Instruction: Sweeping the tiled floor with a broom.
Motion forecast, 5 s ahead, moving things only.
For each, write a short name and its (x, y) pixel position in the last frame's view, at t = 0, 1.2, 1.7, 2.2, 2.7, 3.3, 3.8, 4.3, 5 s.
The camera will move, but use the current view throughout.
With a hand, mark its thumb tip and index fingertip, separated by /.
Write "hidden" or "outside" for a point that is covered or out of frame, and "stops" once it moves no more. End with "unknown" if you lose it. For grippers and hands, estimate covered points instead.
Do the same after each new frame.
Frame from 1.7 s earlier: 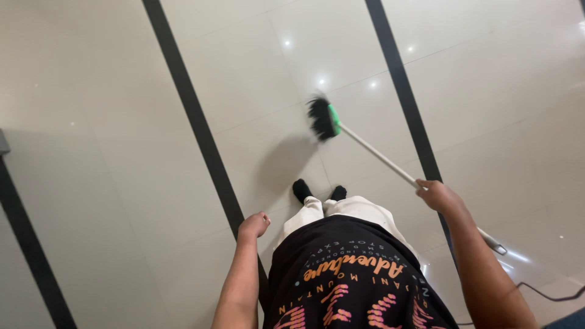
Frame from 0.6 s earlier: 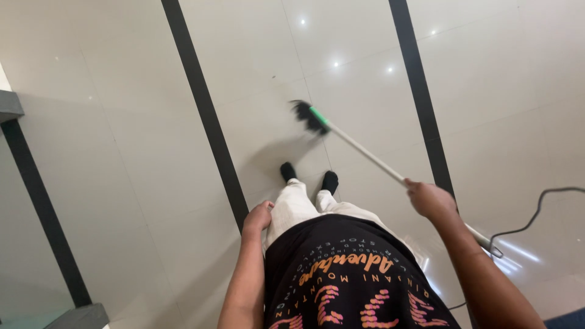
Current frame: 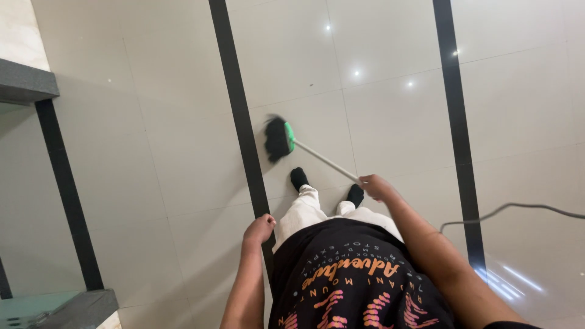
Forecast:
broom with white handle, green head and black bristles: (325, 160) (330, 134) (397, 152) (402, 145) (363, 146) (434, 138) (370, 144) (388, 165) (388, 158)
left hand: (274, 220)/(272, 221) (267, 196)/(263, 195) (278, 184)/(275, 179) (280, 175)/(277, 172) (284, 150)/(280, 149) (281, 172)/(278, 170) (297, 171)/(294, 169) (273, 193)/(271, 192) (278, 185)/(275, 183)
right hand: (361, 185)/(358, 178) (363, 160)/(359, 154) (427, 189)/(425, 185) (427, 189)/(425, 184) (387, 182)/(385, 176) (451, 177)/(450, 171) (408, 185)/(403, 177) (418, 201)/(415, 195) (421, 202)/(418, 194)

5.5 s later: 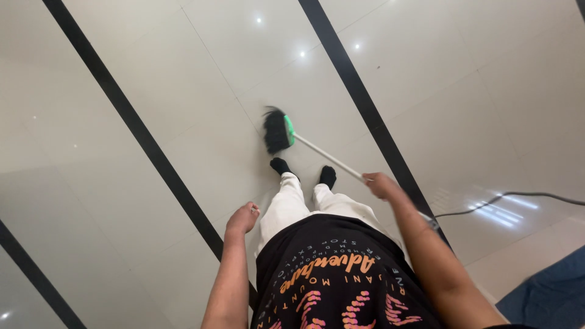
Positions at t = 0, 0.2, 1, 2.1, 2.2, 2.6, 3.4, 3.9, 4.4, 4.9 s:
broom with white handle, green head and black bristles: (329, 157) (366, 151) (340, 155) (371, 129) (347, 134) (272, 172) (362, 139) (282, 163) (330, 158) (302, 157)
left hand: (259, 211)/(256, 210) (262, 210)/(262, 210) (276, 208)/(274, 206) (265, 201)/(264, 200) (262, 203)/(261, 203) (250, 224)/(253, 222) (260, 213)/(259, 213) (240, 230)/(239, 231) (251, 223)/(249, 222) (243, 218)/(241, 218)
right hand: (368, 184)/(364, 177) (403, 178)/(400, 172) (385, 182)/(383, 176) (414, 162)/(410, 153) (394, 165)/(392, 157) (311, 180)/(307, 172) (402, 163)/(399, 155) (327, 174)/(322, 167) (368, 179)/(367, 171) (345, 173)/(343, 167)

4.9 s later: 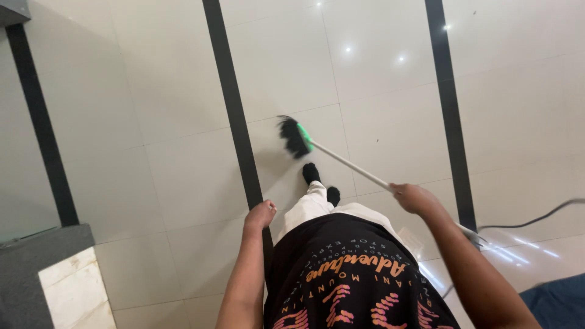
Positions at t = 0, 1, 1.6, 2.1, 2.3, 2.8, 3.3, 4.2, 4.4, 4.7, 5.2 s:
broom with white handle, green head and black bristles: (351, 165) (397, 172) (346, 186) (412, 197) (380, 195) (317, 195) (373, 198) (330, 199) (374, 196) (406, 189) (348, 195)
left hand: (275, 209)/(272, 207) (278, 212)/(275, 210) (262, 220)/(259, 219) (283, 211)/(280, 210) (284, 211)/(281, 209) (262, 234)/(259, 234) (269, 237)/(268, 236) (264, 249)/(261, 248) (265, 251)/(262, 250) (274, 236)/(271, 236) (280, 232)/(277, 231)
right hand: (392, 194)/(389, 187) (436, 208)/(433, 198) (385, 213)/(385, 209) (441, 234)/(442, 229) (418, 231)/(417, 226) (354, 215)/(351, 211) (412, 225)/(411, 221) (369, 220)/(367, 215) (410, 223)/(409, 218) (437, 225)/(441, 227) (385, 220)/(384, 215)

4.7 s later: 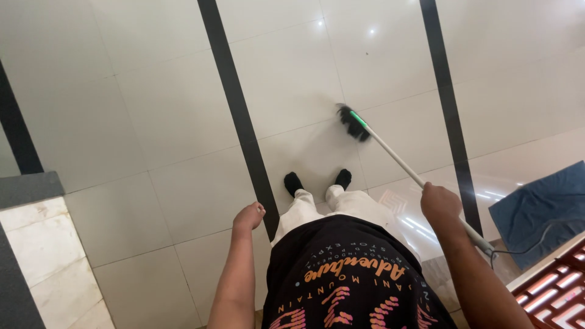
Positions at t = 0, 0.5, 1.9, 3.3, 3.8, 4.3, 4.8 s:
broom with white handle, green head and black bristles: (396, 157) (337, 166) (375, 152) (423, 138) (354, 120) (387, 124) (338, 119)
left hand: (263, 210)/(260, 211) (269, 207)/(266, 206) (284, 190)/(281, 188) (280, 170)/(277, 168) (290, 155)/(288, 153) (292, 145)/(292, 143) (360, 158)/(367, 153)
right hand: (426, 192)/(430, 194) (375, 189)/(373, 185) (407, 182)/(407, 180) (444, 177)/(444, 180) (381, 146)/(381, 147) (407, 160)/(407, 163) (375, 168)/(377, 160)

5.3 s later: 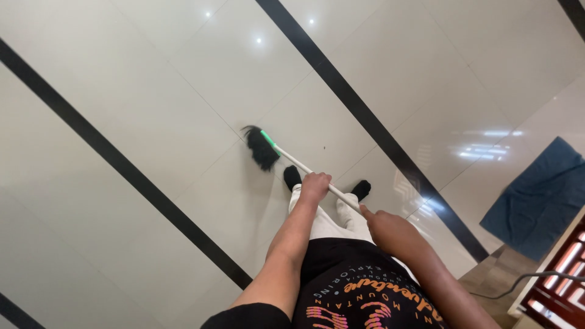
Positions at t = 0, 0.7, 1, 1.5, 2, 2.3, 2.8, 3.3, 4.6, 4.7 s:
broom with white handle, green head and black bristles: (305, 169) (327, 159) (328, 157) (362, 160) (339, 159) (378, 143) (319, 178) (384, 147) (381, 167) (359, 175)
left hand: (333, 183)/(328, 182) (357, 169)/(349, 171) (352, 167)/(348, 167) (390, 180)/(383, 184) (366, 174)/(361, 175) (404, 161)/(398, 162) (348, 186)/(345, 188) (402, 162)/(397, 163) (411, 187)/(403, 189) (391, 193)/(386, 195)
right hand: (374, 225)/(361, 205) (407, 220)/(398, 199) (404, 210)/(394, 191) (451, 252)/(435, 222) (422, 225)/(409, 202) (459, 241)/(440, 208) (413, 231)/(398, 210) (462, 235)/(445, 204) (483, 270)/(458, 235) (466, 265)/(443, 233)

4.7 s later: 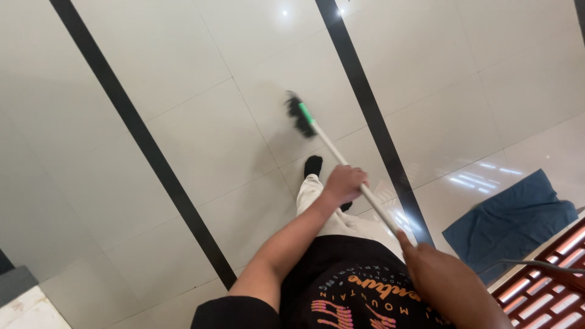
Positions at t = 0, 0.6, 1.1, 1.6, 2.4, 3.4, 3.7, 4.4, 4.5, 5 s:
broom with white handle, green head and black bristles: (339, 157) (326, 162) (337, 166) (293, 190) (259, 208) (281, 212) (252, 218) (299, 211) (282, 215) (282, 220)
left hand: (364, 184)/(360, 185) (348, 182)/(345, 182) (360, 185)/(354, 188) (322, 202)/(319, 202) (299, 209)/(295, 212) (317, 228)/(314, 230) (287, 221)/(283, 225) (328, 226)/(326, 230) (313, 227)/(310, 231) (313, 229)/(309, 231)
right hand: (412, 260)/(400, 228) (388, 236)/(381, 213) (404, 264)/(392, 232) (360, 254)/(353, 232) (334, 271)/(326, 250) (355, 302)/(348, 275) (318, 274)/(311, 254) (356, 312)/(347, 278) (342, 303)/(333, 274) (343, 287)/(336, 266)

